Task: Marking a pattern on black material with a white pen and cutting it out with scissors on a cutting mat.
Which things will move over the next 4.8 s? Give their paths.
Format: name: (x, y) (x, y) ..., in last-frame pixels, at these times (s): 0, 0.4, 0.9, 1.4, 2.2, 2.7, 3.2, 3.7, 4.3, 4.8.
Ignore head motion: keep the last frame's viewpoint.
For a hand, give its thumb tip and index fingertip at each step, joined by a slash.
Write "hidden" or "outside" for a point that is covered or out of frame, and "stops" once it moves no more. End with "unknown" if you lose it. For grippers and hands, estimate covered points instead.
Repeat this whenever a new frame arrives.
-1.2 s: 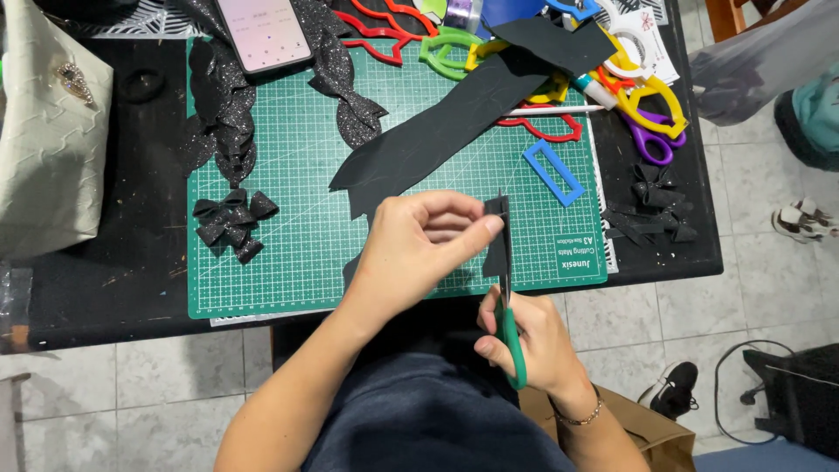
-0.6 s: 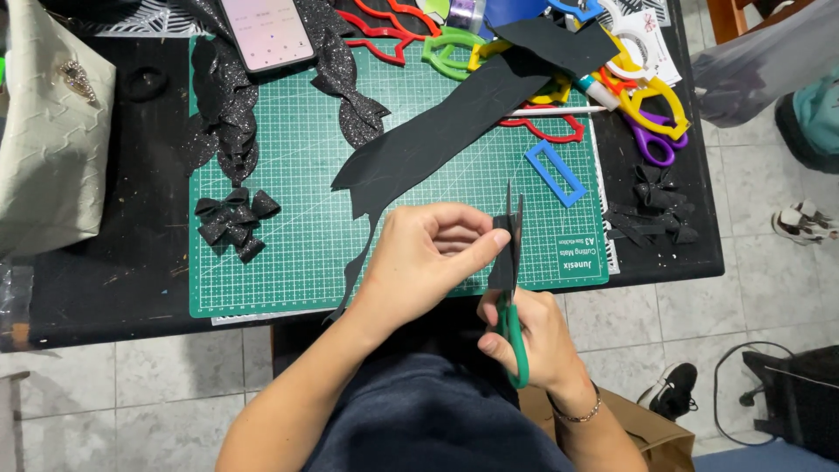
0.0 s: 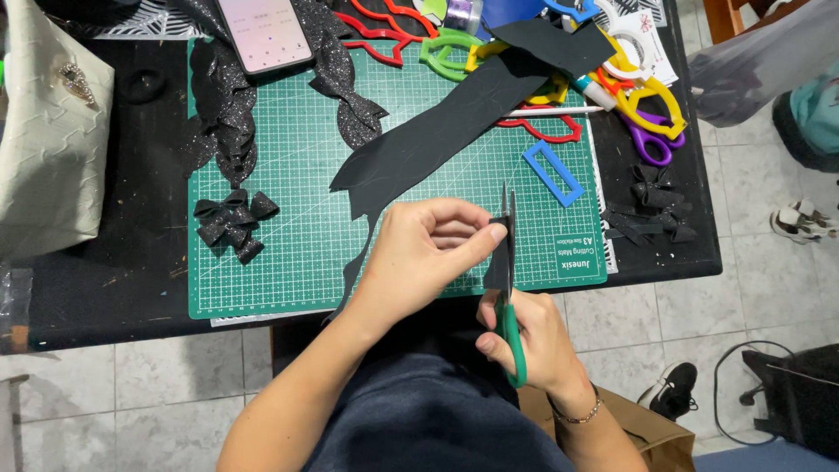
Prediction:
green-handled scissors: (510, 294) (511, 289) (509, 278) (514, 265) (551, 232) (558, 237) (502, 299) stops
small black material strip: (498, 256) (502, 263) (499, 256) (497, 243) (487, 237) (505, 220) (499, 212) (502, 214) stops
left hand: (501, 232)/(496, 234) (499, 240)/(499, 237) (497, 230)/(497, 226) (494, 222)/(494, 219) (480, 245)/(481, 220) (494, 250)/(494, 238) (494, 240)/(491, 243) (497, 243)/(493, 246) stops
right hand: (481, 339)/(493, 333) (473, 335)/(490, 321) (473, 315)/(490, 322) (482, 287)/(491, 306) (506, 263)/(508, 260) (505, 256)/(507, 254) (480, 340)/(477, 324) (481, 343)/(480, 323) (481, 339)/(484, 327) (480, 340)/(489, 335)

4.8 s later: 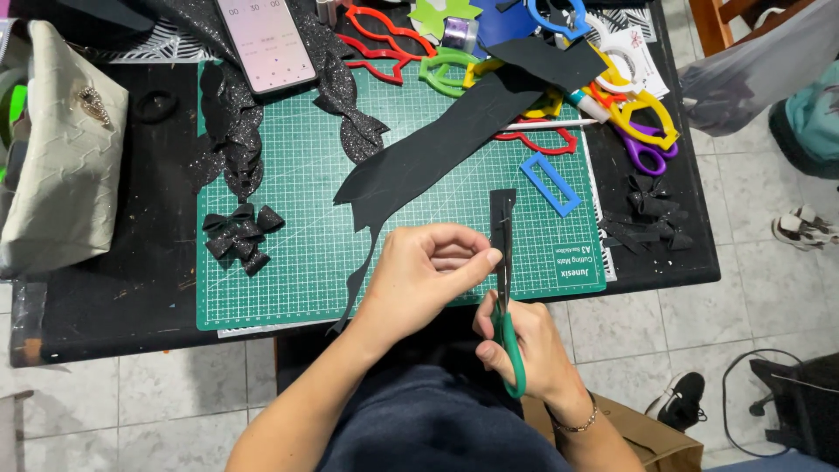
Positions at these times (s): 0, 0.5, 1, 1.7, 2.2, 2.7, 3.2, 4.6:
green-handled scissors: (506, 308) (505, 312) (507, 308) (505, 310) (511, 306) (512, 306) (509, 298) (608, 277)
small black material strip: (501, 227) (499, 233) (501, 243) (497, 247) (507, 264) (505, 264) (504, 271) (544, 267)
left hand: (498, 256)/(493, 260) (495, 245)/(490, 247) (498, 250)/(492, 255) (492, 236)/(487, 238) (503, 251)/(498, 253) (503, 251)/(498, 252) (504, 247)/(499, 249) (539, 263)/(537, 257)
right hand: (480, 346)/(489, 342) (478, 352)/(486, 342) (479, 348)/(487, 339) (477, 353)/(488, 346) (481, 346)/(490, 337) (481, 344)/(492, 342) (485, 349)/(490, 332) (533, 280)/(553, 272)

